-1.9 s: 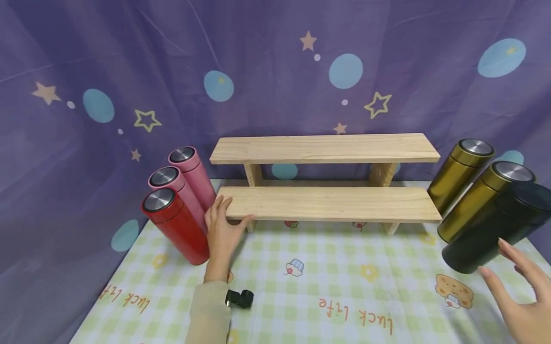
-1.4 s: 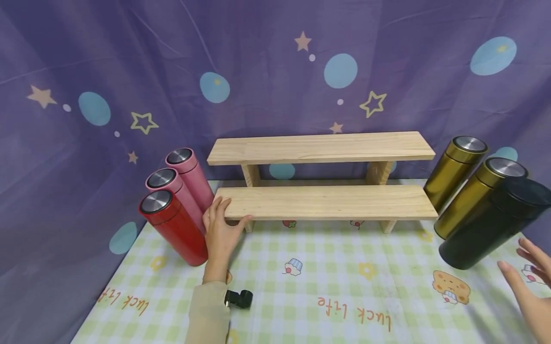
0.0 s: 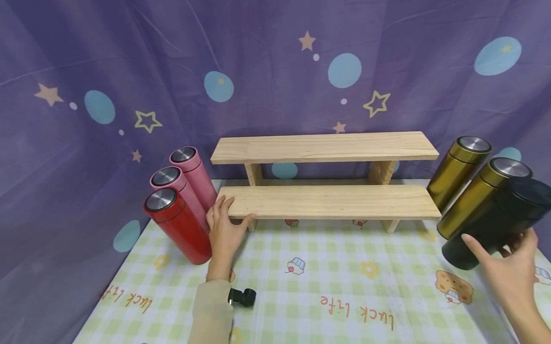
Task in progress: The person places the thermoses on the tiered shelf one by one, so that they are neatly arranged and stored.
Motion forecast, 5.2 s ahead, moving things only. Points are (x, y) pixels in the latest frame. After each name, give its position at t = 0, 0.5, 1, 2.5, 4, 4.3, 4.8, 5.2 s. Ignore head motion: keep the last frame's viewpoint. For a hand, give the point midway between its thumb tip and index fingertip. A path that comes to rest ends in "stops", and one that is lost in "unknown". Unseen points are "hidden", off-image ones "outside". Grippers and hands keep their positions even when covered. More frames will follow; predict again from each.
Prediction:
black thermos: (498, 223) (500, 222) (503, 221) (481, 190) (441, 143) (427, 134) (415, 117) (406, 109)
right hand: (486, 227) (488, 226) (489, 225) (464, 199) (424, 150) (412, 138) (401, 121) (394, 109)

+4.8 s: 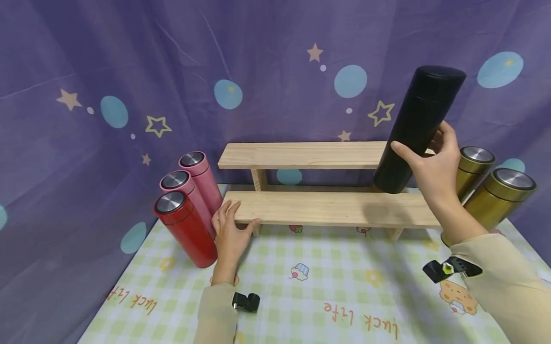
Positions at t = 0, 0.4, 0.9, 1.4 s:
black thermos: (419, 128) (410, 119) (405, 109) (399, 102)
right hand: (405, 131) (398, 119) (394, 108) (389, 100)

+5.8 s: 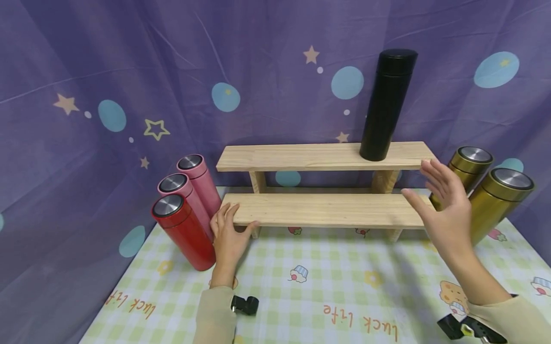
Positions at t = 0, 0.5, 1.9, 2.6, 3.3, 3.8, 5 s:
right hand: (411, 176) (423, 192) (467, 225) (480, 232) (488, 232) (486, 228) (470, 219)

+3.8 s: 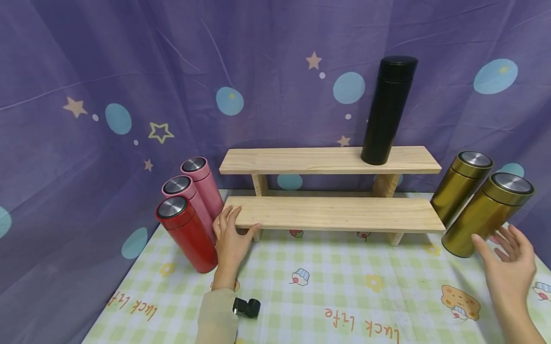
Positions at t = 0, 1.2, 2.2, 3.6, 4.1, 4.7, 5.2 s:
gold thermos: (487, 214) (487, 214) (491, 215) (504, 217) (503, 215) (494, 209) (481, 203)
right hand: (487, 232) (471, 223) (474, 222) (487, 226) (487, 226) (472, 221) (458, 217)

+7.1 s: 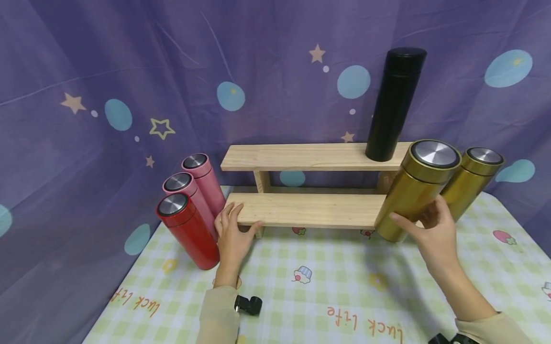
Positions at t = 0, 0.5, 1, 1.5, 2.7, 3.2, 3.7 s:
gold thermos: (417, 190) (397, 185) (388, 176) (380, 166) (368, 138) (354, 127) (344, 119)
right hand: (398, 202) (381, 196) (373, 186) (365, 176) (355, 148) (344, 137) (335, 128)

